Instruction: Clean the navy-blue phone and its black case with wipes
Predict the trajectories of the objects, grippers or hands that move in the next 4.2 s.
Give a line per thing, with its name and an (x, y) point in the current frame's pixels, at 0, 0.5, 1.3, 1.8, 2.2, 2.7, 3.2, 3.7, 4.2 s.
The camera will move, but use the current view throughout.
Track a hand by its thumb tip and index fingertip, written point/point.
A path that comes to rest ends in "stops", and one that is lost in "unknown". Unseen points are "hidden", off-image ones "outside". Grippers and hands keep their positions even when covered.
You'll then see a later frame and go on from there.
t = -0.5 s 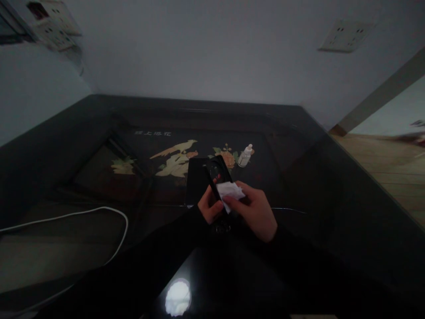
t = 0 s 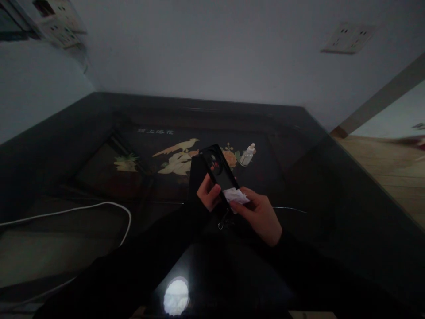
white wipe: (235, 197) (228, 174) (233, 197) (227, 163) (236, 199) (232, 188) (260, 179) (224, 216) (227, 216)
left hand: (218, 187)/(219, 166) (221, 191)/(223, 169) (217, 193)/(218, 170) (223, 198)/(226, 174) (217, 192)/(218, 170) (220, 196)/(223, 173) (210, 174)/(234, 180) (213, 175)/(238, 184) (212, 176)/(238, 188)
right hand: (230, 202)/(228, 201) (223, 181)/(222, 181) (228, 200)/(226, 199) (222, 169)/(220, 166) (231, 202)/(229, 200) (226, 193)/(224, 191) (253, 183)/(251, 180) (228, 215)/(218, 218) (232, 214)/(222, 221)

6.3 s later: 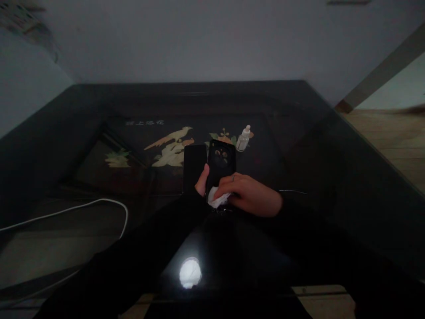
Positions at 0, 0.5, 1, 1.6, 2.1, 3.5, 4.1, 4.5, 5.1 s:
black phone case: (221, 172) (221, 172) (220, 172) (211, 170) (217, 175) (217, 175) (221, 178) (219, 176) (219, 175)
white wipe: (217, 198) (217, 198) (224, 193) (233, 175) (217, 145) (221, 160) (221, 149) (233, 175) (236, 181)
right hand: (228, 197)/(213, 203) (227, 197)/(212, 202) (229, 194)/(216, 201) (231, 180)/(226, 176) (215, 147)/(211, 147) (219, 161)/(213, 160) (218, 152)/(213, 152) (233, 179)/(225, 178) (237, 186)/(228, 183)

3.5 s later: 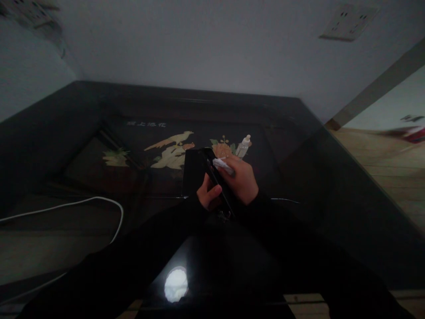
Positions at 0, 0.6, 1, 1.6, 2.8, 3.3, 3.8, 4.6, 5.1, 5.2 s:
black phone case: (218, 180) (222, 183) (220, 181) (219, 180) (219, 179) (218, 182) (226, 191) (219, 179) (227, 191) (224, 187)
white wipe: (222, 166) (223, 155) (233, 181) (235, 187) (236, 190) (232, 178) (227, 163) (239, 185) (228, 159) (239, 164)
left hand: (219, 186)/(218, 165) (222, 189)/(222, 168) (220, 187)/(222, 169) (218, 186)/(221, 169) (218, 184)/(219, 170) (224, 190)/(220, 171) (230, 203)/(227, 177) (221, 189)/(220, 171) (230, 199)/(229, 175) (223, 188)/(225, 170)
right hand: (220, 167)/(214, 165) (220, 157)/(215, 157) (233, 184)/(225, 183) (236, 191)/(227, 188) (239, 194)/(226, 187) (238, 183)/(226, 177) (229, 169)/(221, 164) (244, 189)/(231, 184) (228, 162)/(222, 160) (236, 166)/(234, 164)

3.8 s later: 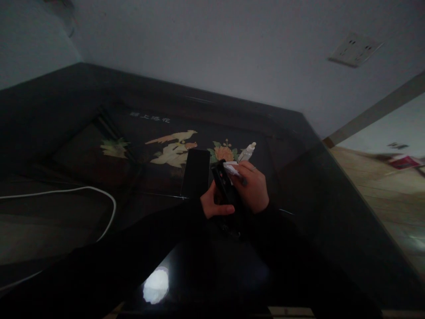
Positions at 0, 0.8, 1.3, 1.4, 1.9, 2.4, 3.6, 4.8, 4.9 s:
black phone case: (228, 197) (221, 183) (229, 196) (226, 192) (224, 201) stops
white wipe: (231, 168) (241, 192) (233, 164) (244, 171) (263, 177) (236, 174) stops
left hand: (232, 209)/(230, 182) (223, 194)/(223, 175) (233, 205)/(231, 180) (227, 193)/(228, 175) (215, 179)/(243, 200) (219, 180)/(241, 201) (218, 184)/(240, 197) (222, 186)/(235, 181) (222, 187)/(239, 186)
right hand: (233, 174)/(225, 168) (245, 197)/(233, 190) (233, 167)/(227, 164) (241, 172)/(238, 170) (258, 179)/(258, 175) (243, 179)/(232, 175) (245, 176)/(233, 171) stops

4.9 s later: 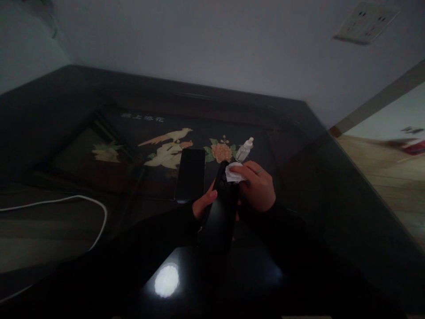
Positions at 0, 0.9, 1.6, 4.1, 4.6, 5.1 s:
black phone case: (220, 206) (220, 206) (222, 191) hidden (225, 199) (226, 201)
white wipe: (234, 173) (235, 172) (260, 170) (227, 196) (215, 234) (213, 244)
left hand: (214, 190)/(236, 186) (215, 191)/(235, 184) (213, 177)/(228, 174) unknown
right hand: (243, 174)/(230, 171) (244, 174)/(230, 170) (253, 174)/(253, 171) (226, 203)/(219, 202) (222, 219)/(216, 219) (218, 226)/(214, 225)

